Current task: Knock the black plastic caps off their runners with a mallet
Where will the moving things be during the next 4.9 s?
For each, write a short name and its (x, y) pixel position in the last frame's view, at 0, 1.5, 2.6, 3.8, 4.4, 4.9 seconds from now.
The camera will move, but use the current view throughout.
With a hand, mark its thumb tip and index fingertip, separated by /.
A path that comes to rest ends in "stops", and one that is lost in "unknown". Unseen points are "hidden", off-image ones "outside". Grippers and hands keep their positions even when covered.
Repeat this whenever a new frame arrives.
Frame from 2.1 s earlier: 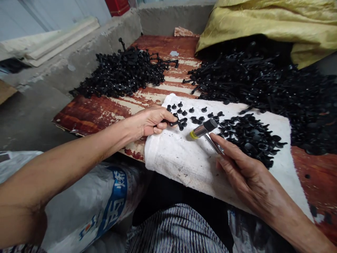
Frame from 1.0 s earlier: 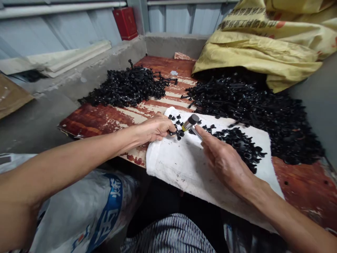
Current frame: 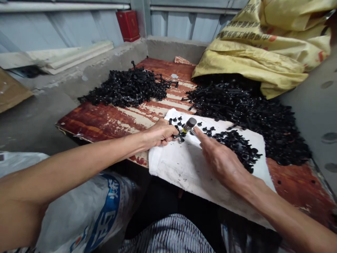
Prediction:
yellow-tipped mallet with black grip: (194, 131) (190, 129) (198, 144) (191, 123) (196, 116) (183, 122)
black plastic runner with caps: (177, 136) (156, 129) hidden (162, 126) stops
left hand: (178, 135)/(177, 134) (162, 126)/(159, 123) unknown
right hand: (208, 146)/(196, 126) (193, 138)/(187, 129) (197, 151)/(194, 142) (194, 138)/(185, 117) (193, 132)/(184, 114) (190, 136)/(181, 119)

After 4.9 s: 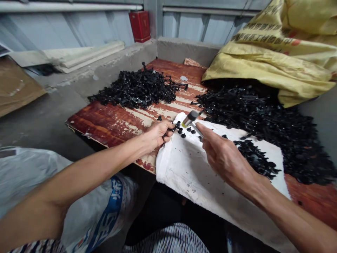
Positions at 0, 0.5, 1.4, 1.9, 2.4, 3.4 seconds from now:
yellow-tipped mallet with black grip: (195, 127) (217, 144) (203, 156) (223, 152) (221, 160) (220, 156)
black plastic runner with caps: (171, 130) (167, 131) (190, 172) (196, 159) (184, 144) (181, 142)
left hand: (175, 127)/(174, 124) (172, 127)/(173, 127) (197, 169)/(192, 177) (189, 143)/(181, 147) (186, 141)/(178, 148) (186, 138)/(181, 144)
right hand: (202, 144)/(193, 124) (218, 148)/(211, 132) (205, 167)/(199, 155) (224, 156)/(215, 148) (225, 159)/(215, 152) (223, 159)/(216, 152)

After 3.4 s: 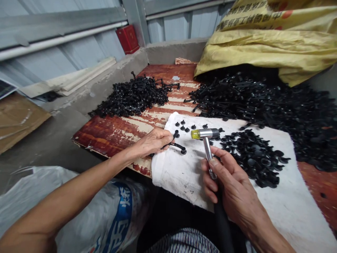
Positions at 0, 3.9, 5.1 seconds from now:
yellow-tipped mallet with black grip: (209, 153) hidden (233, 154)
left hand: (175, 140)/(172, 146) (235, 100)/(233, 98) (202, 94)/(200, 92)

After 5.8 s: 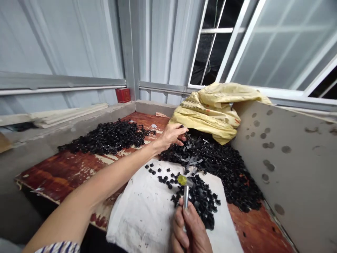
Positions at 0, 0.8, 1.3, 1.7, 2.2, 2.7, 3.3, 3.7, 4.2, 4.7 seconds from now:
yellow-tipped mallet with black grip: (186, 199) (191, 210) (185, 209) (184, 208) (183, 208) (183, 206) (184, 206) (182, 205) (164, 181) (152, 163)
black plastic runner with caps: (184, 137) (172, 213) (163, 216) (159, 221) (137, 168) stops
left hand: (188, 131)/(187, 133) (163, 210)/(160, 203) (170, 211)/(163, 211) (171, 217)/(166, 215) (143, 167)/(140, 166) stops
right hand: (186, 205)/(179, 202) (179, 215)/(184, 212) (173, 218)/(177, 213) (168, 216)/(176, 214) (171, 212)/(174, 211) (171, 210)/(174, 210) (173, 211)/(174, 211) (171, 208)/(172, 209) (165, 192)/(162, 177) (156, 171)/(149, 157)

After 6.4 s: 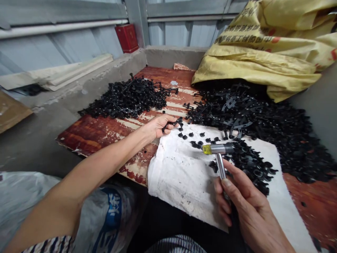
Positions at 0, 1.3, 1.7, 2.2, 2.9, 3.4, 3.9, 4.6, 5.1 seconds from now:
yellow-tipped mallet with black grip: (222, 170) (213, 145) (200, 127) (190, 127) (214, 128) (215, 167) (217, 166) (217, 166) (210, 162)
black plastic runner with caps: hidden (172, 125) (172, 125) (172, 125) (168, 120) (173, 145) (176, 143) stops
right hand: (223, 174)/(218, 160) (215, 157)/(207, 135) (203, 138)/(193, 118) (196, 137)/(185, 122) (211, 140)/(206, 120) (216, 174)/(211, 157) (218, 173)/(212, 157) (218, 174)/(212, 158) (211, 168)/(205, 152)

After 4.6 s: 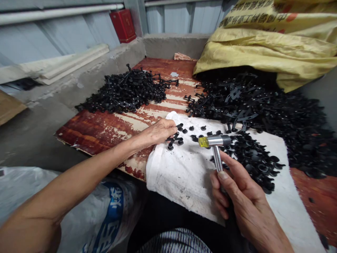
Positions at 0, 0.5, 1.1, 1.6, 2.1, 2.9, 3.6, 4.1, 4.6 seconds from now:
yellow-tipped mallet with black grip: (218, 161) (210, 156) (195, 130) (194, 123) (186, 125) (198, 142) (217, 148) (222, 155) (221, 155)
black plastic runner with caps: (175, 137) (174, 135) (171, 135) (172, 135) (171, 136) (181, 142) (177, 141) (180, 138) (180, 139)
left hand: (177, 131)/(176, 136) (175, 130)/(170, 134) (172, 130)/(167, 133) (173, 131)/(167, 134) (172, 131)/(167, 135) (180, 139)/(169, 149) (178, 135)/(172, 138) (182, 132)/(172, 137) (182, 132)/(173, 137)
right hand: (219, 169)/(214, 152) (211, 163)/(205, 146) (203, 140)/(192, 118) (202, 137)/(189, 112) (196, 137)/(184, 117) (190, 147)/(195, 147) (212, 154)/(211, 154) (218, 162)/(217, 160) (218, 163)/(216, 160)

